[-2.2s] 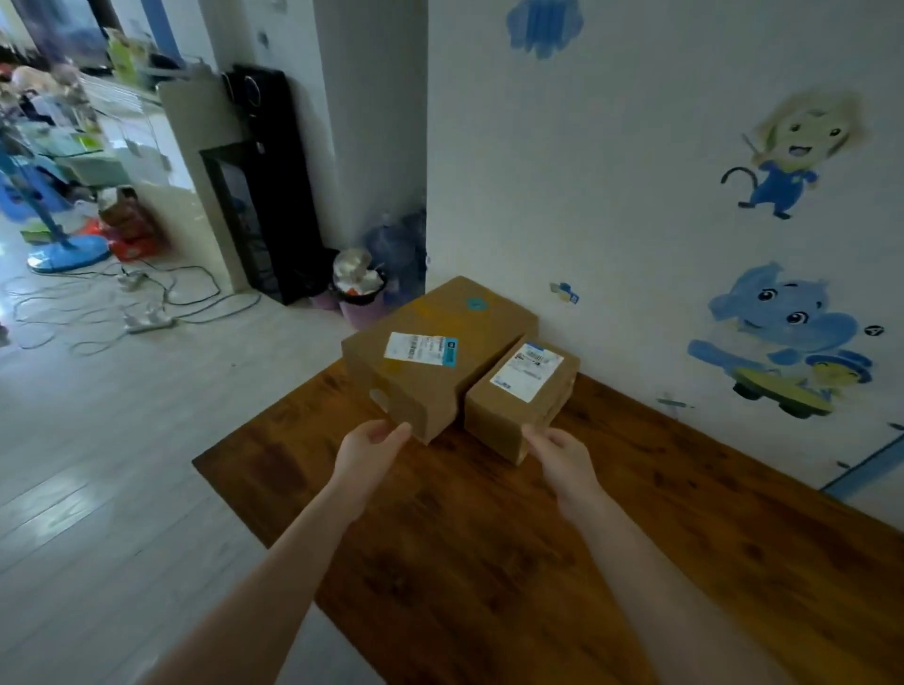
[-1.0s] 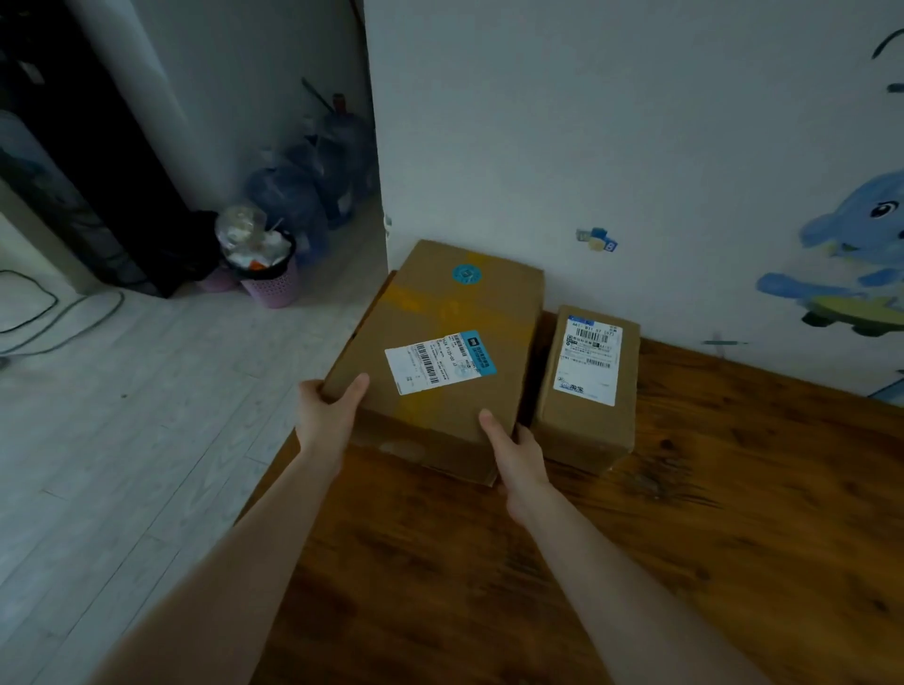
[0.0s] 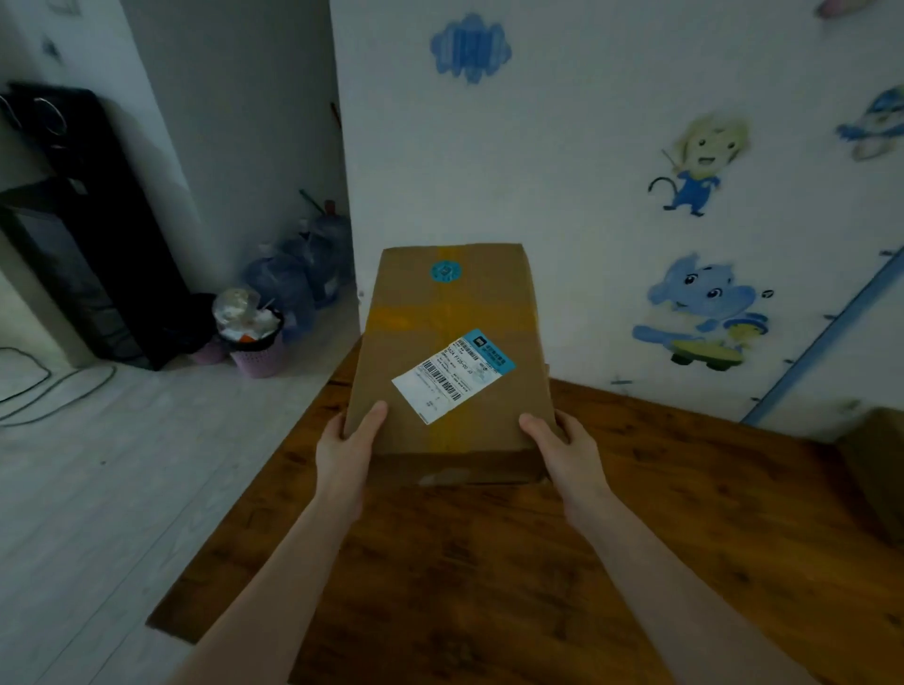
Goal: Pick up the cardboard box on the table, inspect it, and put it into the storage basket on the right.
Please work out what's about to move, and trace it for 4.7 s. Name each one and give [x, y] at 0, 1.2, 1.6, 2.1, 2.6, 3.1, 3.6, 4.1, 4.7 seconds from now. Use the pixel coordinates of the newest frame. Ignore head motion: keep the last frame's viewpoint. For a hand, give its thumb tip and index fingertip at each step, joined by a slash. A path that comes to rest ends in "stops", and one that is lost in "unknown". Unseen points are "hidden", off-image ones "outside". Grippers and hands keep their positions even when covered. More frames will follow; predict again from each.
large cardboard box with yellow tape and round blue sticker: [449, 362] [831, 449] [842, 440] outside outside [878, 493] [876, 498] [900, 483] outside
left hand: [383, 400]/[355, 409] [765, 498]/[664, 457] [763, 457]/[674, 418] [838, 452]/[684, 377] [864, 427]/[711, 366] [815, 395]/[720, 355] [828, 367]/[720, 329] [859, 339]/[724, 289] [790, 277]/[723, 299]
right hand: [522, 409]/[548, 404] outside/[888, 542] outside/[888, 514] outside outside outside outside outside outside

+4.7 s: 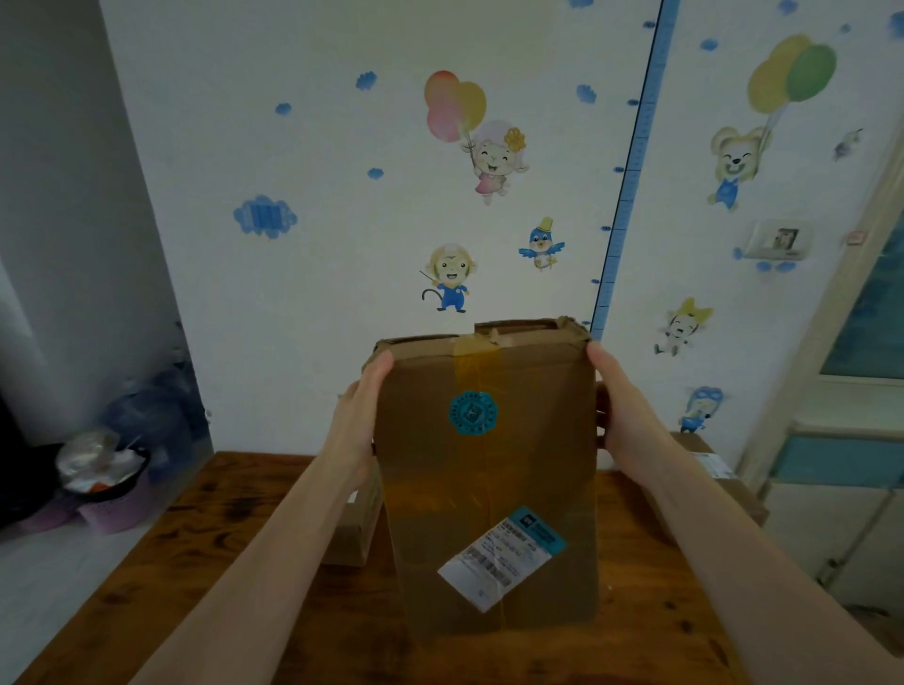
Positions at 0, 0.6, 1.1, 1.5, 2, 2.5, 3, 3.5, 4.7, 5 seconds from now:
large cardboard box with yellow tape and round blue sticker: [489, 469] [484, 441] [482, 438] [480, 442] [481, 431] [474, 417] [474, 436] [471, 450] [478, 426] [481, 417]
left hand: [389, 352]/[392, 371] [430, 393]/[405, 375] [436, 402]/[404, 378] [448, 420]/[401, 386] [426, 403]/[402, 380] [421, 401]/[381, 387] [388, 377]/[409, 414] [383, 383]/[395, 423] [421, 437]/[391, 439] [429, 435]/[393, 404]
right hand: [582, 341]/[560, 379] [549, 422]/[558, 406] [530, 415]/[551, 402] [516, 419]/[550, 398] [533, 421]/[551, 406] [539, 402]/[548, 389] [556, 407]/[554, 404] [543, 445]/[539, 461] [536, 444]/[549, 456] [544, 421]/[555, 417]

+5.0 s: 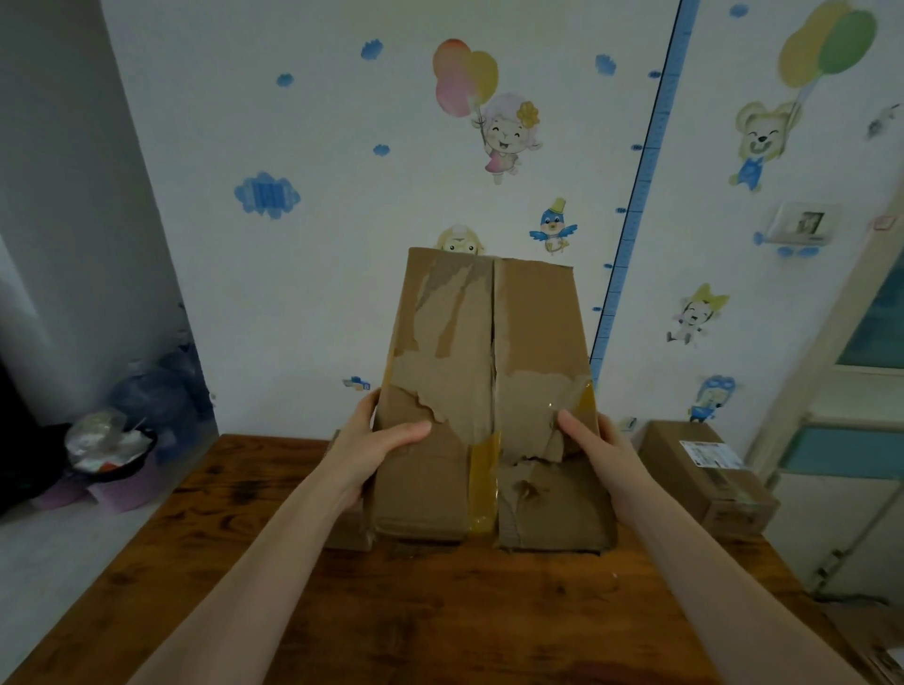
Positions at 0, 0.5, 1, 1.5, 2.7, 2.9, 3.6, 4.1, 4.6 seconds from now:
large cardboard box with yellow tape and round blue sticker: [490, 405] [493, 410] [496, 410] [497, 431] [498, 419] [493, 431] [494, 441] [501, 411] [496, 425]
left hand: [437, 424]/[399, 391] [436, 411]/[401, 403] [423, 390]/[412, 398] [431, 373]/[403, 366] [437, 388]/[398, 341] [438, 360]/[397, 348] [438, 365]/[415, 344] [436, 384]/[414, 349] [434, 376]/[420, 369]
right hand: [555, 410]/[566, 406] [558, 401]/[571, 400] [570, 394]/[574, 397] [578, 373]/[579, 370] [558, 398]/[580, 369] [557, 387]/[567, 376] [568, 392]/[585, 373] [573, 399]/[597, 382] [575, 419]/[583, 409]

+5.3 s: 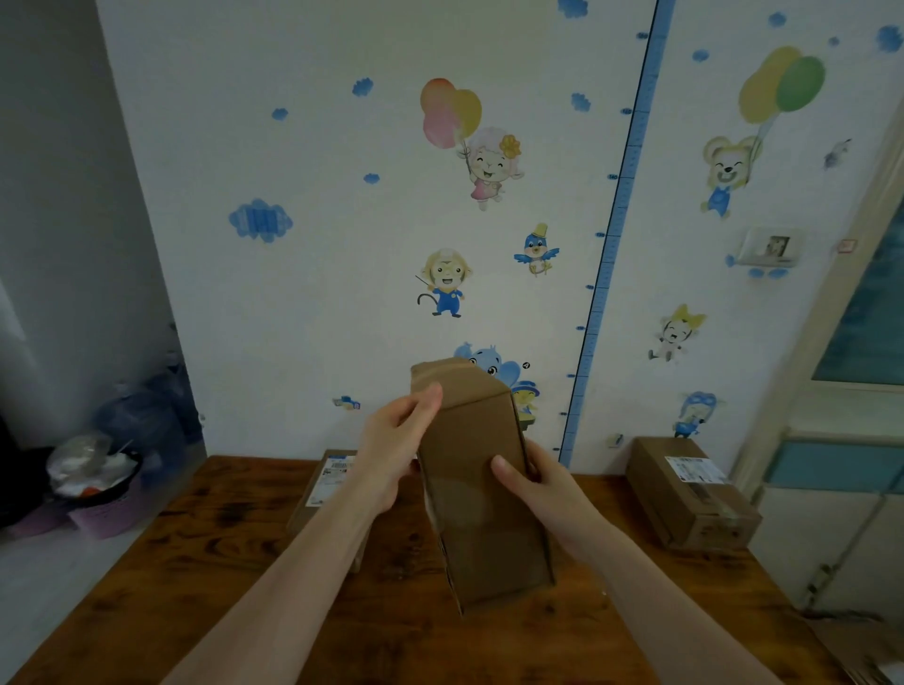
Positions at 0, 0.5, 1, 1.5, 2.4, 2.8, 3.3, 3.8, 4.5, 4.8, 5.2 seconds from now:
large cardboard box with yellow tape and round blue sticker: [480, 480] [472, 441] [467, 429] [475, 459] [476, 409] [476, 464] [464, 407] [478, 396] [468, 446] [466, 454] [454, 460]
left hand: [436, 385]/[444, 391] [469, 432]/[442, 414] [462, 419]/[437, 391] [475, 450]/[444, 413] [476, 426]/[453, 374] [447, 388]/[448, 402] [456, 435]/[426, 414] [463, 456]/[441, 410] [471, 431]/[441, 392] [476, 444]/[440, 398] [414, 367]/[434, 405]
right hand: [489, 451]/[498, 430] [493, 443]/[498, 439] [487, 444]/[512, 419] [502, 410]/[519, 411] [524, 375]/[514, 375] [523, 391]/[507, 401] [480, 446]/[494, 419] [501, 380]/[498, 396] [485, 401]/[481, 414] [490, 392]/[497, 385] [493, 407]/[479, 402]

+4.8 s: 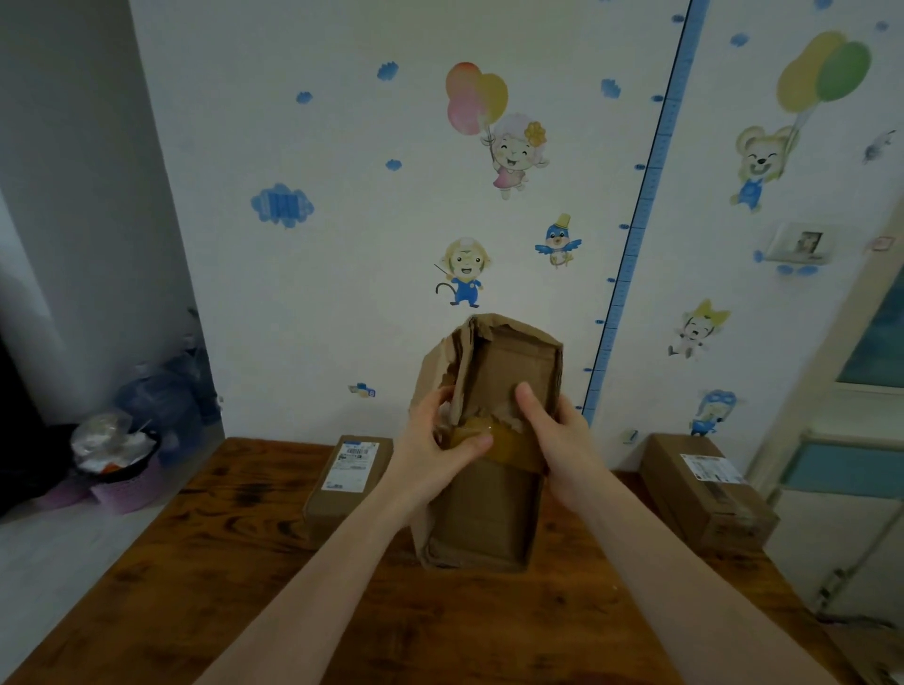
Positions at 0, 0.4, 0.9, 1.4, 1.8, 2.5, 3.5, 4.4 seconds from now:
large cardboard box with yellow tape and round blue sticker: [489, 441] [477, 446] [474, 406] [472, 388] [479, 392] [455, 409] [481, 460] [862, 569]
left hand: [500, 431]/[463, 385] [441, 352]/[456, 391] [472, 419]/[469, 403] [491, 426]/[463, 389] [481, 403]/[457, 383] [417, 392]/[413, 372] [408, 417]/[422, 435] [787, 561]/[740, 549]
right hand: [515, 380]/[520, 373] [518, 395]/[503, 390] [498, 405]/[497, 419] [490, 399]/[496, 401] [498, 404]/[500, 397] [497, 425]/[502, 434] [550, 473]/[568, 460] outside

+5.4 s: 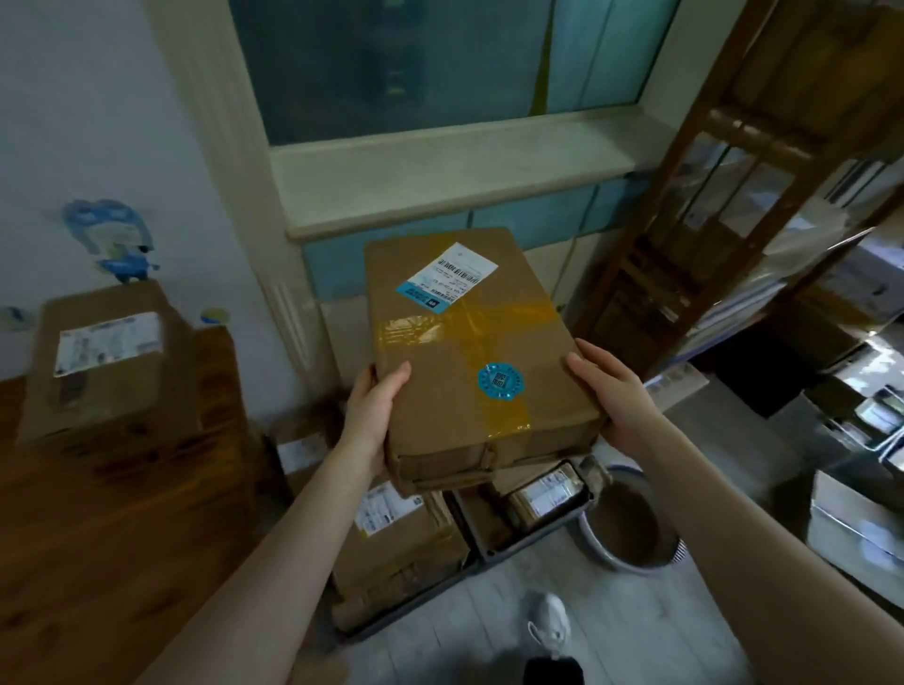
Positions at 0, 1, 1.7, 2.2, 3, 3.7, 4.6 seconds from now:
large cardboard box with yellow tape and round blue sticker: [477, 353] [515, 411] [513, 416] [515, 418] [513, 416] [518, 404] [518, 404]
left hand: [408, 364]/[400, 360] [492, 430]/[479, 439] [501, 444]/[491, 452] [504, 440]/[490, 457] [496, 438]/[484, 468] [494, 401]/[499, 417] outside
right hand: [566, 354]/[574, 339] [561, 412]/[563, 409] [560, 417]/[558, 423] [567, 420]/[564, 433] [569, 426]/[569, 438] [565, 392]/[564, 399] [104, 581]/[154, 555]

